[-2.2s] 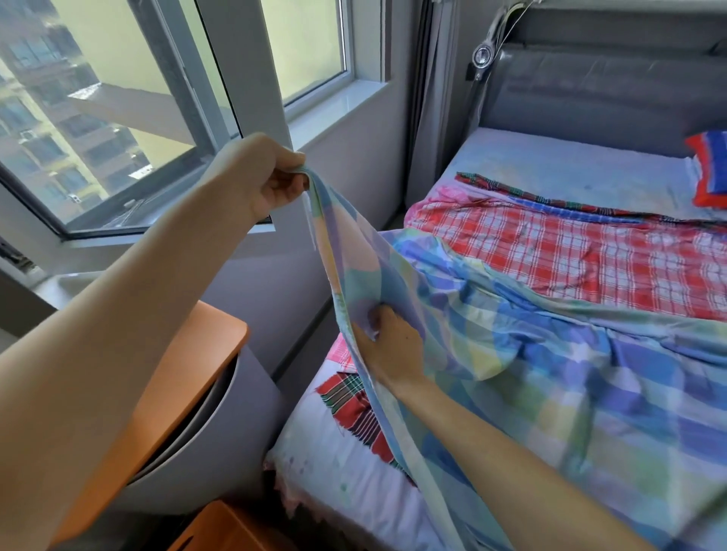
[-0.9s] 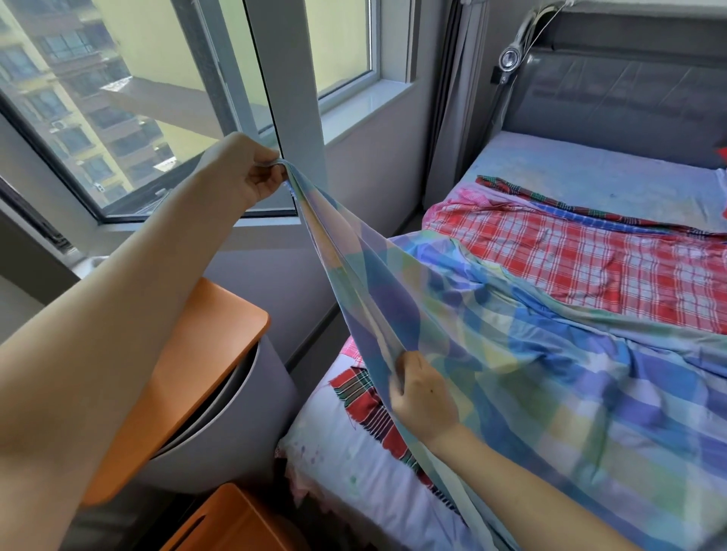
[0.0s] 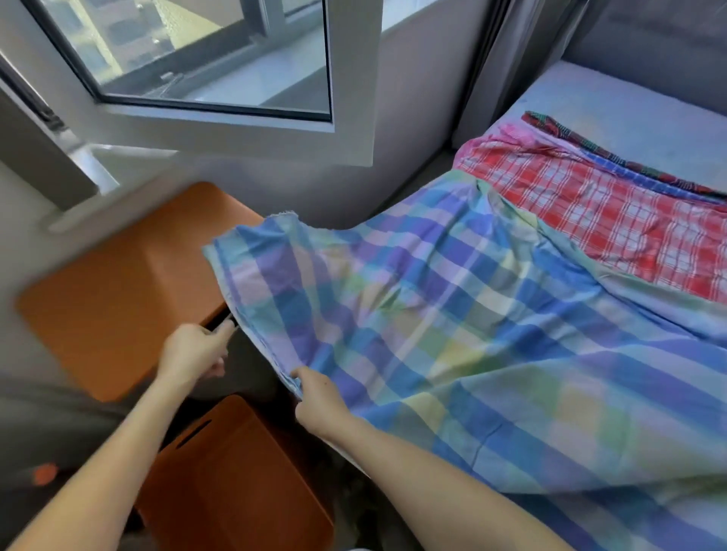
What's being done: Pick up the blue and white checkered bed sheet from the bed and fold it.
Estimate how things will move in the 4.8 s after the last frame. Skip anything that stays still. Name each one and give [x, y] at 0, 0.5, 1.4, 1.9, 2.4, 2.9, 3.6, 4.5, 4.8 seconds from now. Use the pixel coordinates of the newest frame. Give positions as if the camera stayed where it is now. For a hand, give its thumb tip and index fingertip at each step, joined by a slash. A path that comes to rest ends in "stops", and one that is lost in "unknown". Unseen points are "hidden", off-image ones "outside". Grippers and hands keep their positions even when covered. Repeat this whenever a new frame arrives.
blue and white checkered bed sheet: [500, 347] [569, 394] [527, 401] [557, 465] [605, 499] [624, 453] [602, 371] outside outside
left hand: [229, 321]/[223, 354] [298, 372]/[296, 380] [299, 403]/[293, 405] [274, 390]/[270, 388] [346, 415]/[349, 424] [394, 403]/[393, 406] [377, 278]/[379, 287] [699, 332]/outside outside
right hand: [309, 399]/[294, 370] [376, 444]/[370, 425] outside/[476, 538] outside [409, 513]/[433, 463] [435, 430]/[416, 406] [451, 383]/[449, 360] outside outside

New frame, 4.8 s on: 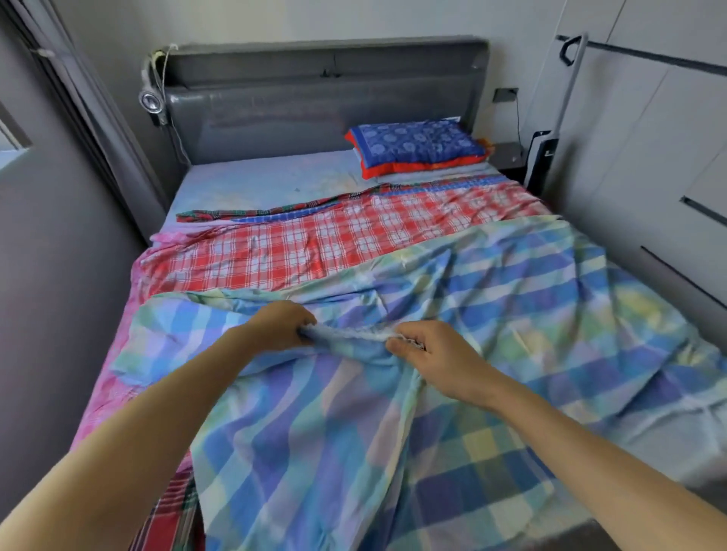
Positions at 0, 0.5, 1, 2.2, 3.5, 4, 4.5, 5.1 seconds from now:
blue and white checkered bed sheet: [437, 386] [487, 344] [585, 271] [618, 342] [643, 311] [673, 315] [711, 314] outside
left hand: [314, 337]/[305, 334] [328, 294]/[330, 291] [623, 135]/[625, 132] [627, 289]/[632, 292] [714, 338]/[710, 344] outside outside outside
right hand: [385, 335]/[409, 359] [507, 328]/[520, 349] outside [679, 448]/[663, 433] outside outside outside outside

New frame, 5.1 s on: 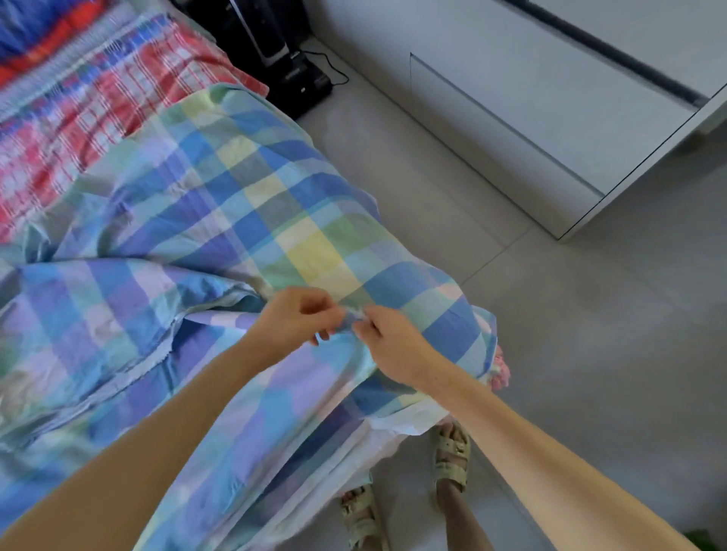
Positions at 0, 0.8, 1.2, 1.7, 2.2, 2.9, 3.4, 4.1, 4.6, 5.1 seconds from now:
blue and white checkered bed sheet: [216, 301] [204, 310] [206, 298] [418, 237] [470, 196] [377, 254] [401, 249] [397, 176] [386, 159] [391, 147]
left hand: [350, 316]/[343, 324] [237, 285]/[248, 287] [217, 93]/[244, 93] [475, 78]/[474, 87] [591, 251]/[572, 219] [440, 210]/[440, 216] [429, 189]/[429, 198] [485, 145]/[469, 159] [493, 137]/[475, 153] [510, 144]/[510, 159]
right hand: [357, 318]/[370, 335] [372, 372]/[394, 384] [451, 301]/[441, 311] [662, 212]/[657, 200] [586, 202]/[603, 194] [470, 316]/[472, 328] [507, 258]/[505, 266] [525, 177]/[546, 189] [502, 160]/[484, 158] [494, 155]/[510, 164]

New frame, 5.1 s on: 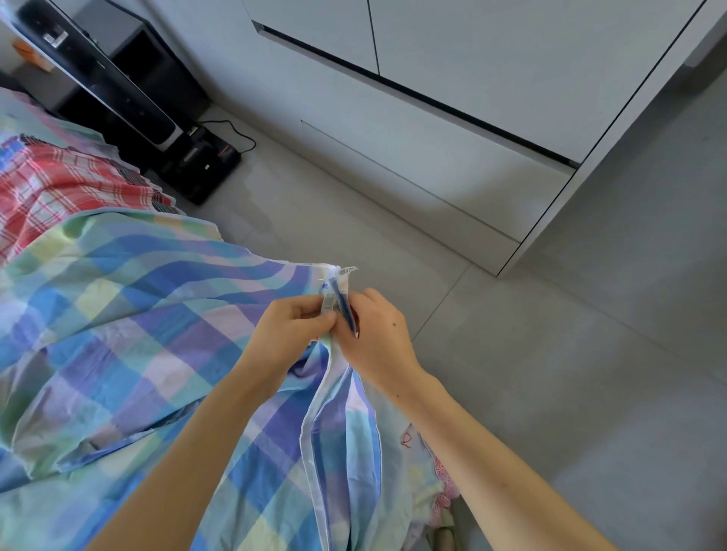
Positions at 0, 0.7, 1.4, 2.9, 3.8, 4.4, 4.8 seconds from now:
blue and white checkered bed sheet: [165, 375] [183, 399] [218, 379] [294, 365] [217, 382] outside hidden
left hand: [337, 310]/[348, 320] [200, 194]/[205, 210] [173, 228]/[176, 226] [384, 330]/[379, 330] [167, 229]/[174, 238] [1, 261]/outside outside
right hand: [334, 310]/[349, 325] [417, 281]/[423, 309] [418, 287]/[424, 312] [425, 402]/[425, 408] [427, 312]/[447, 329] [1, 270]/outside outside

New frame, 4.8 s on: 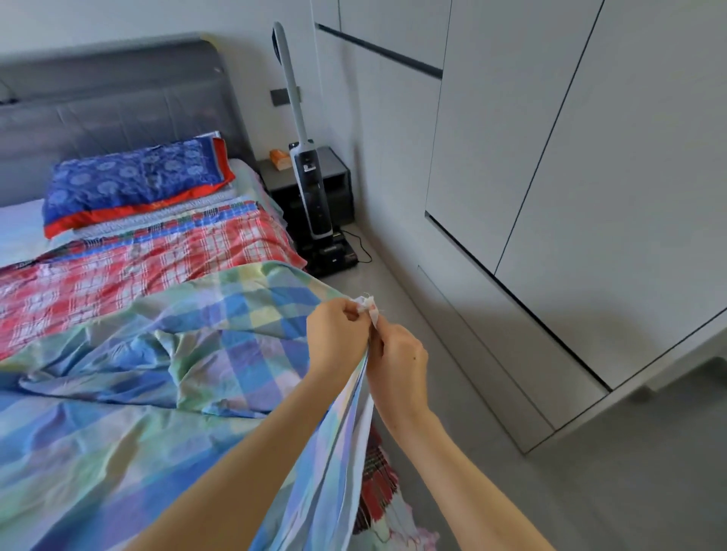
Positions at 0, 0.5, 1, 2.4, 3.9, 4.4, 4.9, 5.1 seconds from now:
blue and white checkered bed sheet: [187, 403] [99, 445] outside outside outside outside outside outside
left hand: [366, 305]/[364, 328] [347, 299]/[336, 309] [274, 280]/[276, 283] [108, 540]/outside outside [149, 529]/outside [171, 471]/[153, 461] [156, 489]/[113, 491]
right hand: [375, 319]/[361, 334] [347, 322]/[338, 269] [286, 287]/[273, 277] [188, 235]/[161, 222] [139, 162]/[126, 156] [354, 206]/[359, 205] [199, 467]/[203, 424] [198, 455]/[192, 459]

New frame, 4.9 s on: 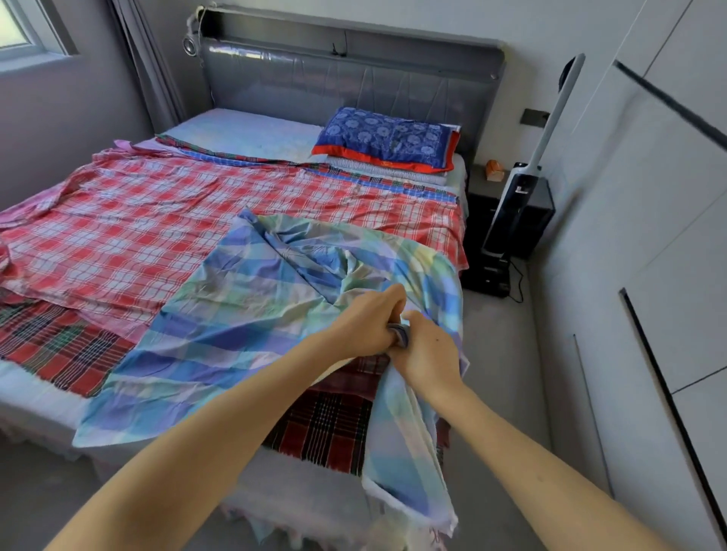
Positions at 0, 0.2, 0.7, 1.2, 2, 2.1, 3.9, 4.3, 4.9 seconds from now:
blue and white checkered bed sheet: [284, 318] [268, 311] [248, 314] [253, 307] [259, 282] [204, 252] [15, 72] [91, 278] [136, 302]
left hand: [385, 329]/[390, 315] [374, 332]/[363, 316] [292, 380]/[286, 365] [291, 398]/[279, 373] [56, 228]/[71, 223] outside unknown
right hand: [394, 340]/[404, 319] [396, 333]/[389, 333] [393, 292]/[376, 298] [399, 271]/[383, 275] [435, 262]/[418, 246] [430, 212]/[417, 192] [137, 124]/[150, 132] [182, 384]/[179, 376] [195, 445]/[194, 446]

